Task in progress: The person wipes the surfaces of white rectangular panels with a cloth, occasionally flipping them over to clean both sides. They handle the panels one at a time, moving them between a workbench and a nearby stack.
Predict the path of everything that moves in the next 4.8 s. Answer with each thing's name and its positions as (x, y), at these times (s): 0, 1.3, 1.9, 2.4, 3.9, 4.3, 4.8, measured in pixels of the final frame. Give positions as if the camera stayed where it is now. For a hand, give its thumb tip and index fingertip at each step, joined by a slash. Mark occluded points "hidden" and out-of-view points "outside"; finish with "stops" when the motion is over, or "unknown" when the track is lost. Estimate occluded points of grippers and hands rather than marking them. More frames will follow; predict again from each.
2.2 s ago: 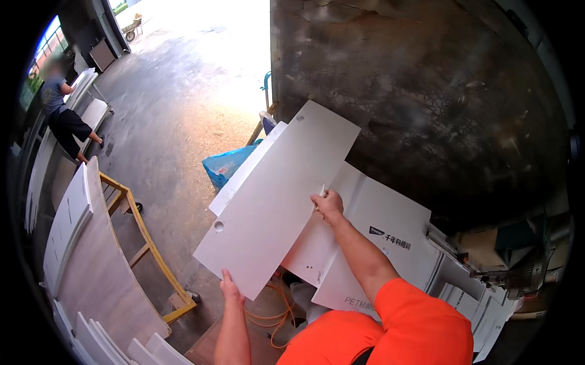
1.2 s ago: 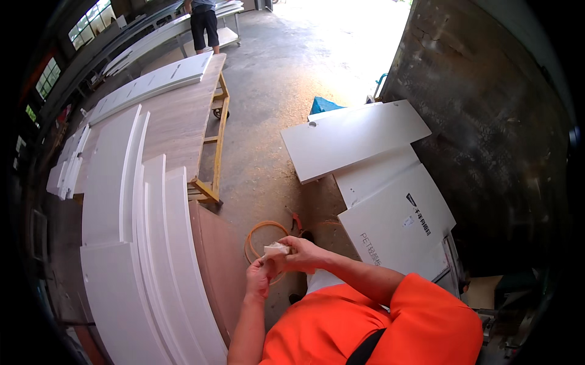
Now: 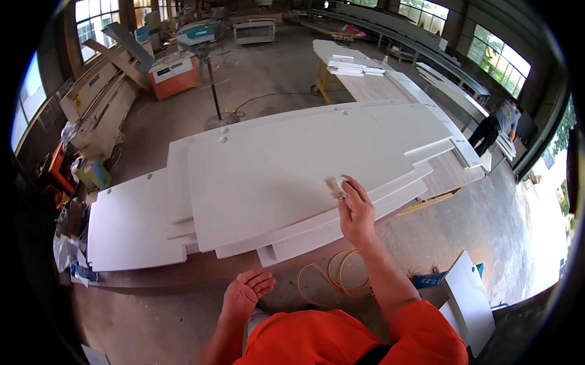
small white wiping cloth: (335, 188) (201, 156) (162, 246) (155, 237) (102, 268) (113, 272) (164, 243)
wide white panel with black logo: (133, 224) (133, 224) (133, 224) (133, 224) (133, 224) (134, 231) (143, 234)
left hand: (237, 275)/(259, 272) (208, 261)/(222, 257) (137, 275)/(143, 277) (112, 262)/(112, 259) (84, 276)/(103, 273) (87, 277)/(102, 275) (100, 248)/(94, 238)
right hand: (343, 197)/(340, 182) (205, 183)/(204, 157) (171, 253)/(160, 241) (151, 265)/(153, 240) (103, 291)/(99, 272) (115, 297)/(108, 277) (148, 265)/(162, 246)

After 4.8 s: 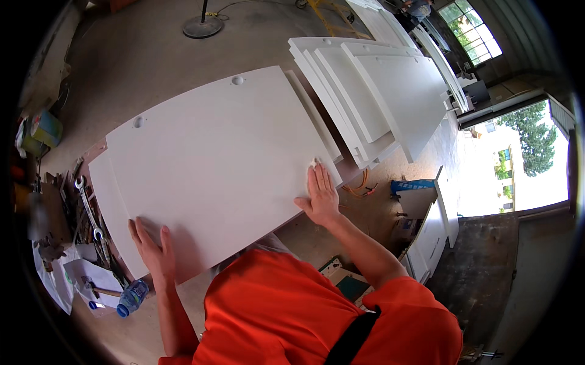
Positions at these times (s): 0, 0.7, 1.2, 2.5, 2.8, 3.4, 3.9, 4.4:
small white wiping cloth: (315, 167) (274, 61) (156, 102) (368, 217) (424, 169) (302, 117) (192, 95) (142, 219)
wide white panel with black logo: (224, 169) (216, 170) (214, 170) (224, 198) (232, 206) (204, 159) (211, 175) (211, 167)
left hand: (162, 230)/(136, 219) (170, 240)/(143, 225) (170, 240)/(144, 227) (139, 280)/(124, 263) (79, 310)/(81, 280) (112, 224)/(127, 238) (178, 292)/(179, 287) (166, 297)/(184, 286)
right hand: (287, 207)/(304, 173) (245, 86)/(269, 64) (152, 142)/(157, 105) (359, 180)/(356, 177) (451, 126)/(424, 125) (287, 82)/(297, 93) (177, 125)/(188, 93) (132, 271)/(117, 234)

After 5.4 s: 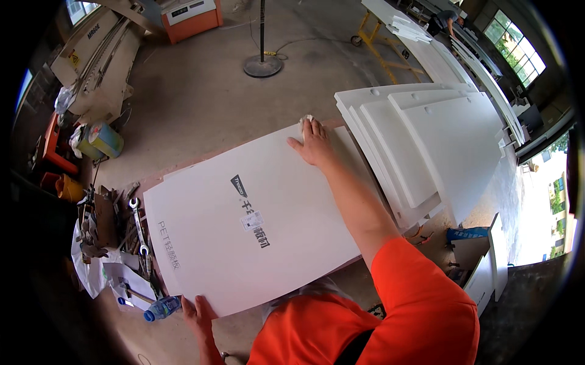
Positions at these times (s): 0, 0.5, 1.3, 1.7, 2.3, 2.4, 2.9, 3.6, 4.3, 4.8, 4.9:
small white wiping cloth: (308, 121) (361, 219) (370, 273) (408, 290) (437, 321) (443, 318) (460, 261) (356, 286) (353, 306) (353, 236) (329, 230)
wide white panel with black logo: (251, 219) (253, 223) (254, 257) (292, 242) (409, 238) (420, 229) (447, 163) (452, 151) stops
left hand: (197, 299)/(189, 292) (197, 299)/(194, 297) (182, 318)/(189, 317) (196, 278)/(203, 275) (269, 208)/(267, 198) (300, 187)/(298, 182) (344, 117)/(334, 103) (318, 273)/(316, 259) (338, 303)/(343, 293) (227, 303)/(213, 296) (215, 301)/(198, 295)
right hand: (290, 143)/(309, 121) (342, 233)/(364, 214) (369, 242)/(368, 254) (423, 265)/(412, 273) (441, 317)/(432, 318) (449, 313)/(439, 313) (479, 241)/(470, 242) (368, 269)/(362, 267) (365, 292)/(361, 284) (312, 233)/(326, 206) (299, 239)/(306, 208)

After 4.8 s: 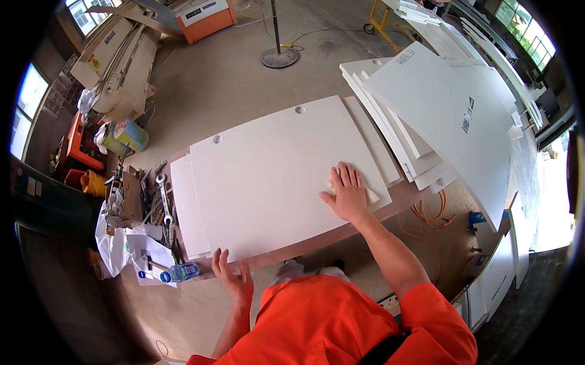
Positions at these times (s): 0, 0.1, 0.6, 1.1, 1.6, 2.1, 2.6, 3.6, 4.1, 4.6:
small white wiping cloth: (364, 193) (342, 189) (224, 166) (207, 140) (248, 249) (242, 231) (209, 186) (356, 203) (375, 185) (327, 96)
left hand: (241, 262)/(228, 253) (231, 261)/(214, 255) (229, 263)/(227, 260) (231, 261)/(229, 258) (193, 270)/(222, 255) (195, 269)/(228, 256) (196, 273)/(228, 254) (195, 265)/(208, 255) (222, 205)/(204, 193) (220, 208)/(204, 195)
right hand: (324, 191)/(337, 165) (312, 198)/(320, 169) (203, 194)/(201, 161) (182, 172)/(187, 138) (236, 287)/(220, 260) (237, 273)/(216, 241) (203, 237)/(190, 204) (337, 230)/(353, 200) (352, 206)/(378, 183) (312, 115)/(336, 98)

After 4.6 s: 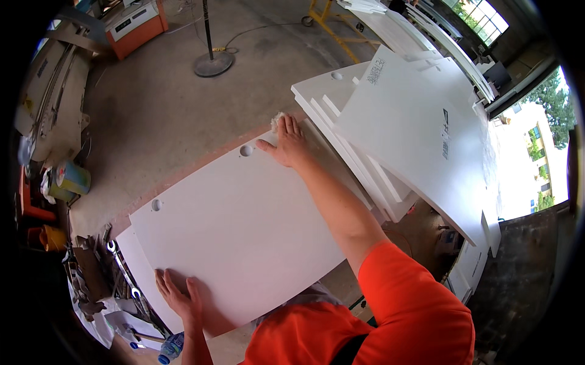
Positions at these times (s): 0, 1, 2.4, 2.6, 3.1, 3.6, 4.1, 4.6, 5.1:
small white wiping cloth: (279, 121) (342, 197) (315, 171) (315, 168) (199, 216) (149, 209) (236, 303) (286, 145) (323, 193)
white panel with green and blue badges: (242, 233) (242, 233) (205, 219) (220, 230) (230, 236) (223, 241) (229, 233) (230, 237) (229, 240)
left hand: (187, 281)/(165, 270) (205, 311)/(183, 306) (126, 279)/(140, 280) (151, 289)/(151, 289) (203, 338)/(201, 333) (202, 332)/(202, 325) (184, 335)/(196, 325) (185, 326)/(195, 325) (158, 331)/(162, 327)
right hand: (263, 150)/(289, 121) (311, 206)/(330, 182) (298, 171)/(316, 180) (302, 168)/(314, 166) (188, 252)/(176, 220) (134, 238)/(131, 204) (241, 339)/(217, 317) (253, 163)/(271, 133) (308, 205)/(319, 199)

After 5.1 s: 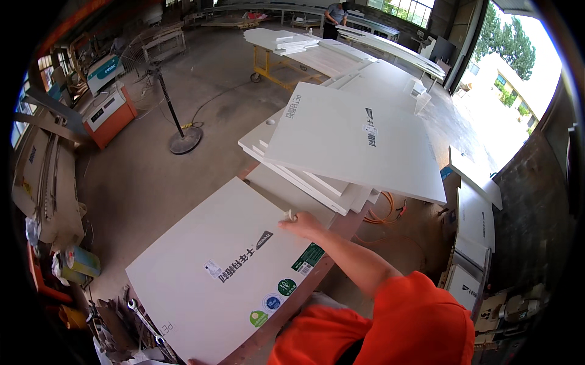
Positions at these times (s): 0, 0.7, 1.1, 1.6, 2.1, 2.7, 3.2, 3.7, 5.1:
small white wiping cloth: (291, 216) (415, 205) (441, 172) (429, 166) (432, 193) (430, 293) (433, 290) (451, 249) outside
white panel with green and blue badges: (224, 269) (306, 203) (377, 145) (375, 138) (376, 128) hidden hidden hidden hidden
small white panel with black logo: (476, 219) (476, 219) (476, 219) (476, 219) (476, 219) (476, 219) (474, 222) (475, 217) outside
left hand: (180, 361)/(185, 359) (153, 275)/(152, 269) (245, 157)/(244, 159) (253, 138)/(254, 139) (300, 135)/(296, 130) (454, 235)/(452, 236) (450, 213)/(446, 215) (451, 211)/(448, 213) outside
right hand: (280, 228)/(291, 223) (402, 215)/(400, 211) (435, 175)/(440, 180) (423, 167)/(419, 169) (429, 189)/(425, 192) (430, 287)/(425, 293) (435, 282)/(429, 285) (451, 243)/(446, 247) outside

